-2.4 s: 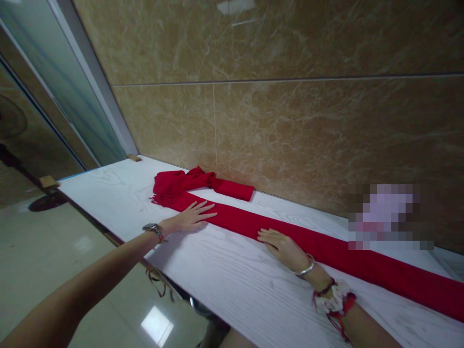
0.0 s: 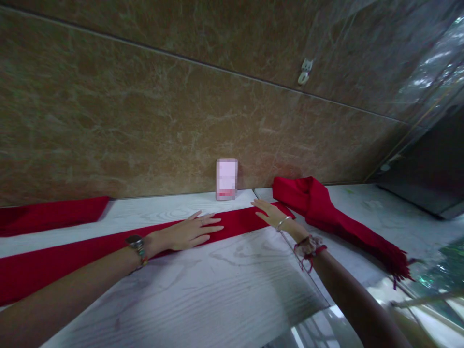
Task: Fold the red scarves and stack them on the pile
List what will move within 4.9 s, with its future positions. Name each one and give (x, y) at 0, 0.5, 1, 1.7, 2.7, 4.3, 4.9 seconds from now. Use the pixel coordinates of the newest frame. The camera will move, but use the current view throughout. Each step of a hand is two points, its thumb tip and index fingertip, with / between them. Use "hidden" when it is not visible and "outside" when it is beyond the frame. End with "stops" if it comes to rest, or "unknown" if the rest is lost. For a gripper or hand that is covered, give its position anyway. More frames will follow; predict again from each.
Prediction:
red fringed scarf: (123, 244) (118, 244) (65, 263) (56, 269) (134, 235) (97, 242) (129, 236)
left hand: (211, 238)/(225, 232) (219, 237)/(232, 232) (194, 237)/(207, 230) (177, 246)/(189, 232) (59, 260)/(83, 241) outside/(21, 249) outside
right hand: (254, 214)/(247, 206) (261, 207)/(260, 205) (262, 210)/(261, 209) (207, 258)/(198, 238) (171, 241)/(166, 225) (114, 248)/(112, 232) (183, 233)/(178, 218)

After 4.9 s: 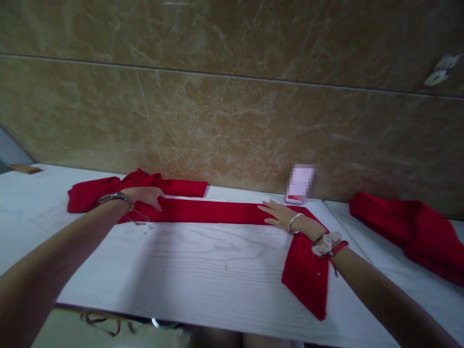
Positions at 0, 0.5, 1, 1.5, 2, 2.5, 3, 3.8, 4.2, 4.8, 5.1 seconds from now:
red fringed scarf: (225, 213) (245, 214) (290, 243) (296, 244) (300, 249) (294, 242) (297, 245) (299, 248) (273, 229) (279, 223) (279, 226)
left hand: (162, 210)/(167, 203) (191, 182)/(192, 179) (279, 221)/(288, 227) (309, 236)/(306, 231) (301, 241)/(300, 227) (285, 230)/(288, 222) (287, 232)/(288, 218) (256, 214)/(254, 200) (249, 215)/(251, 204) (274, 254)/(276, 229) (268, 262)/(277, 241)
right hand: (263, 222)/(256, 209) (285, 234)/(274, 228) (312, 247)/(304, 249) (325, 231)/(320, 227) (327, 229)/(327, 231) (304, 243)/(311, 253) (374, 262)/(365, 267) (340, 267)/(337, 264) unknown

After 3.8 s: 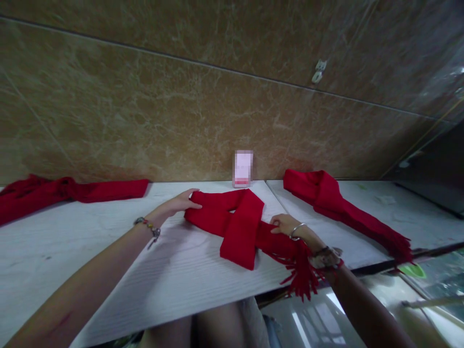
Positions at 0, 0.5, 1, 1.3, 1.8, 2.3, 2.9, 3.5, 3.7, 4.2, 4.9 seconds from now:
red fringed scarf: (241, 224) (218, 213) (223, 207) (223, 209) (228, 203) (227, 200) (218, 208) (214, 215) (210, 218) stops
left hand: (200, 203)/(199, 189) (194, 205)/(196, 194) (218, 235)/(221, 213) (212, 244)/(222, 223) (228, 240)/(233, 216) (231, 234)/(238, 218) (221, 235)/(234, 228) (192, 221)/(207, 213) (183, 220)/(195, 221) (177, 227)/(189, 226) (179, 230)/(185, 233)

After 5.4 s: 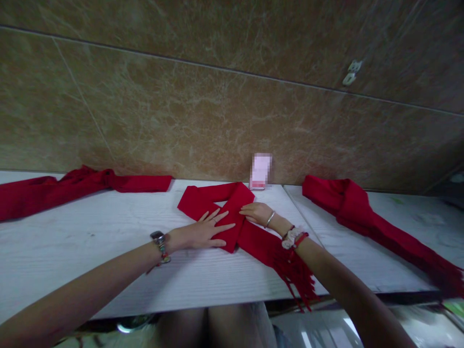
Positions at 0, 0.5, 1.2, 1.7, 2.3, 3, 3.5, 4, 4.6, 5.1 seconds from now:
red fringed scarf: (232, 213) (233, 217) (232, 223) (235, 223) (408, 200) (355, 202) (358, 200) (359, 203) (360, 202) (351, 200)
left hand: (225, 243)/(234, 225) (225, 253)/(236, 236) (204, 204)/(204, 190) (198, 196)/(200, 192) (342, 171)/(340, 166) (312, 179)/(310, 176) (344, 206)/(354, 194) (350, 216)/(355, 206) (344, 226)/(354, 215) (328, 225)/(339, 214)
right hand: (245, 216)/(237, 215) (248, 214)/(239, 212) (238, 191)/(235, 185) (252, 190)/(250, 187) (453, 151)/(446, 146) unknown

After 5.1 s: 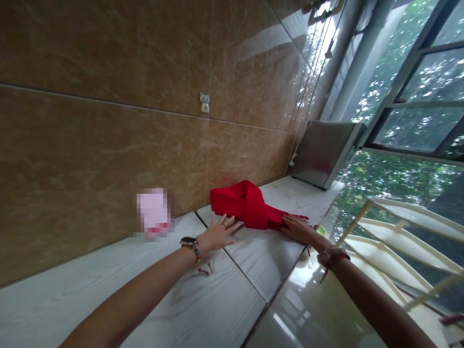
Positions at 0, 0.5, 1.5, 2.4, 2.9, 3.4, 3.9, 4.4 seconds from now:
left hand: (235, 243)/(240, 226) outside outside outside unknown
right hand: (281, 227)/(277, 223) (133, 259)/(134, 264) (112, 273)/(106, 276) (149, 251)/(143, 253) (177, 239)/(168, 232) (158, 260)/(151, 261) (164, 251)/(158, 251) (139, 277)/(132, 271)

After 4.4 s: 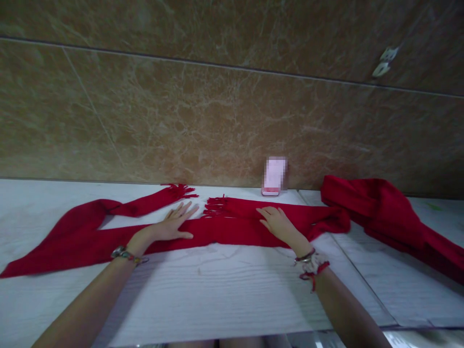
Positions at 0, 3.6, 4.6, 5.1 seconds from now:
red fringed scarf: (207, 232) (158, 241) (180, 248) (174, 243)
left hand: (190, 227)/(194, 204) (173, 189)/(176, 192) (241, 188)/(240, 195) (211, 185)/(208, 190)
right hand: (263, 216)/(258, 210) (291, 223)/(285, 225) (262, 234)/(265, 237) (326, 193)/(322, 196)

